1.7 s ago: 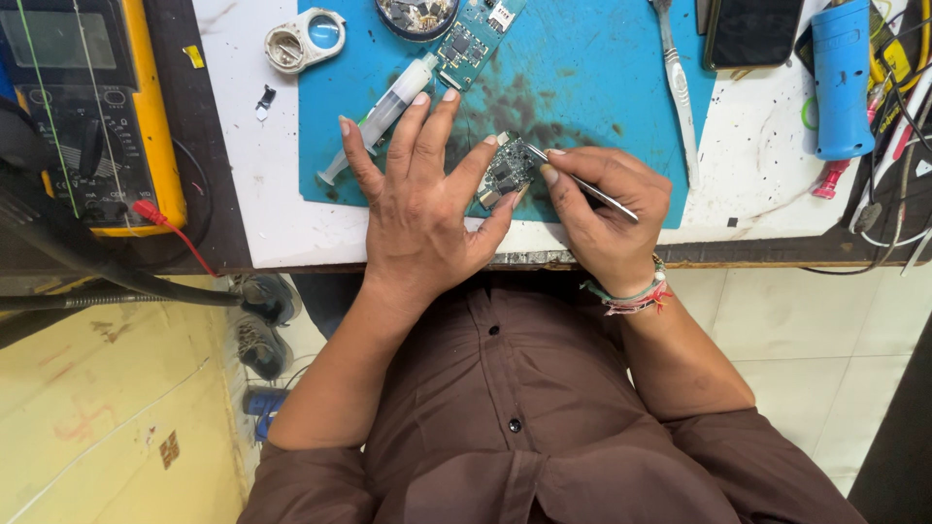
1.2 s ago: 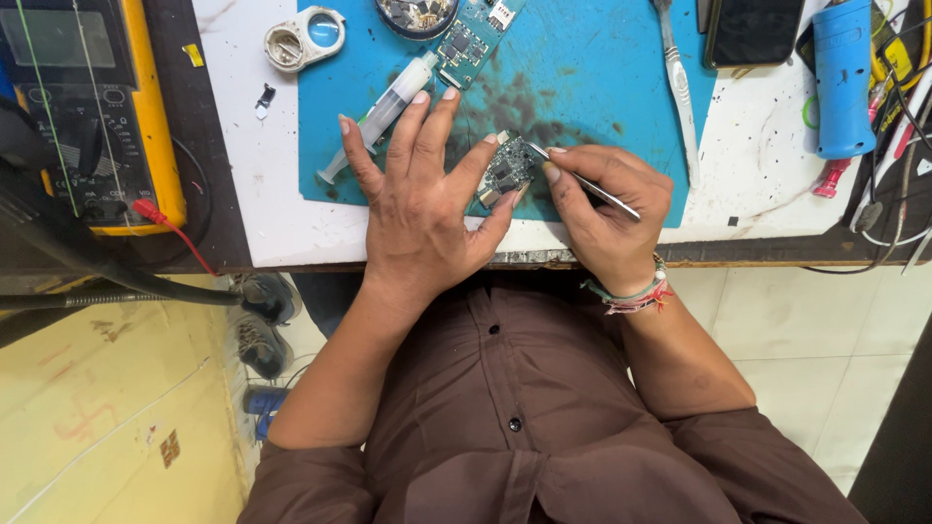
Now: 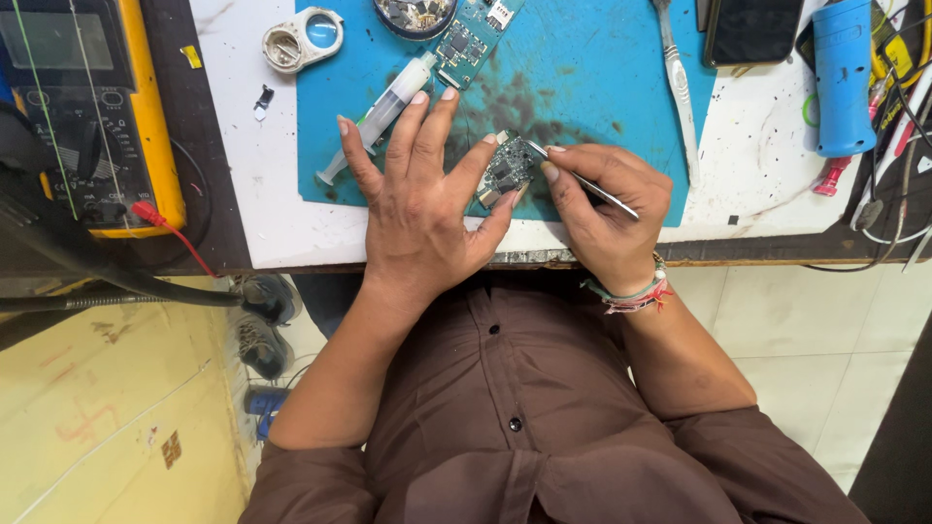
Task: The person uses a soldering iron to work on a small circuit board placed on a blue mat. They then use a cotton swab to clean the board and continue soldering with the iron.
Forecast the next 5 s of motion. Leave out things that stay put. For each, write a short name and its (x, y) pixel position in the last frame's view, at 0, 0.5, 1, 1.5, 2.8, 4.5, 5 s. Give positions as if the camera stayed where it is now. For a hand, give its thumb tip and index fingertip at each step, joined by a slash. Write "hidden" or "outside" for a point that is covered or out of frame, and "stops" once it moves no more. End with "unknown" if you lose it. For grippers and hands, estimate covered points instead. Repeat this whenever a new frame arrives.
metal tweezers: (581, 179) (579, 181) (580, 183) (580, 182) (582, 180) (609, 103) (609, 103)

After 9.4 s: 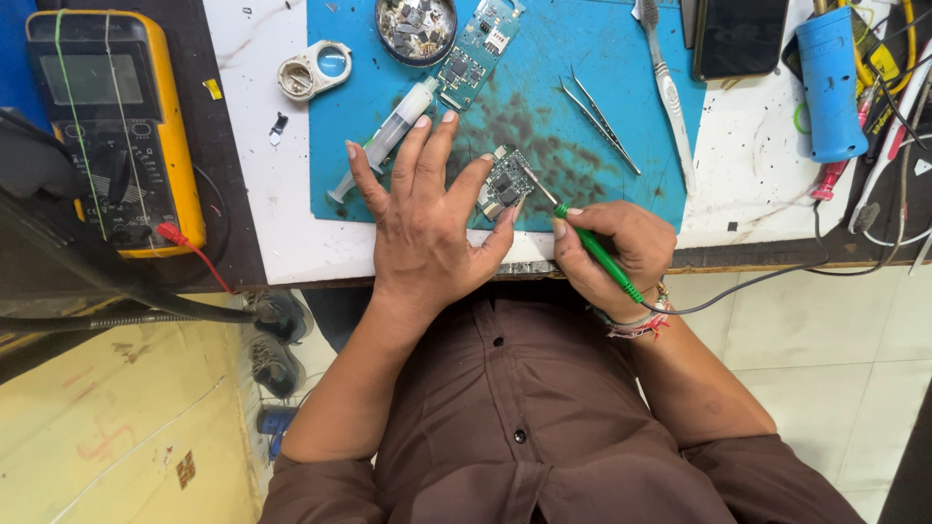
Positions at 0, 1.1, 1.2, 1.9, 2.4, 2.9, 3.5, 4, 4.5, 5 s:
small square circuit board: (504, 182) (497, 165) (498, 165) (491, 157) (491, 159) (492, 158) (491, 158) (491, 157) (491, 158) (502, 163)
green-handled soldering iron: (581, 233) (610, 229) (608, 229) (588, 244) (586, 243) (583, 242) (582, 244) (586, 241) (584, 243) (609, 235)
left hand: (515, 211)/(485, 163) (483, 210)/(493, 157) (494, 219)/(492, 157) (500, 208)/(494, 189) (500, 207)/(495, 190) (499, 208)/(494, 190) (499, 207)/(494, 193) (498, 208)/(494, 192) (499, 208)/(495, 192) (497, 212)/(487, 131)
right hand: (561, 219)/(577, 214) (595, 218)/(613, 209) (595, 219)/(613, 209) (572, 231)/(587, 226) (566, 230)/(583, 226) (565, 231)/(582, 226) (564, 232)/(580, 227) (566, 231)/(582, 227) (568, 230)/(582, 227) (593, 226)/(609, 218)

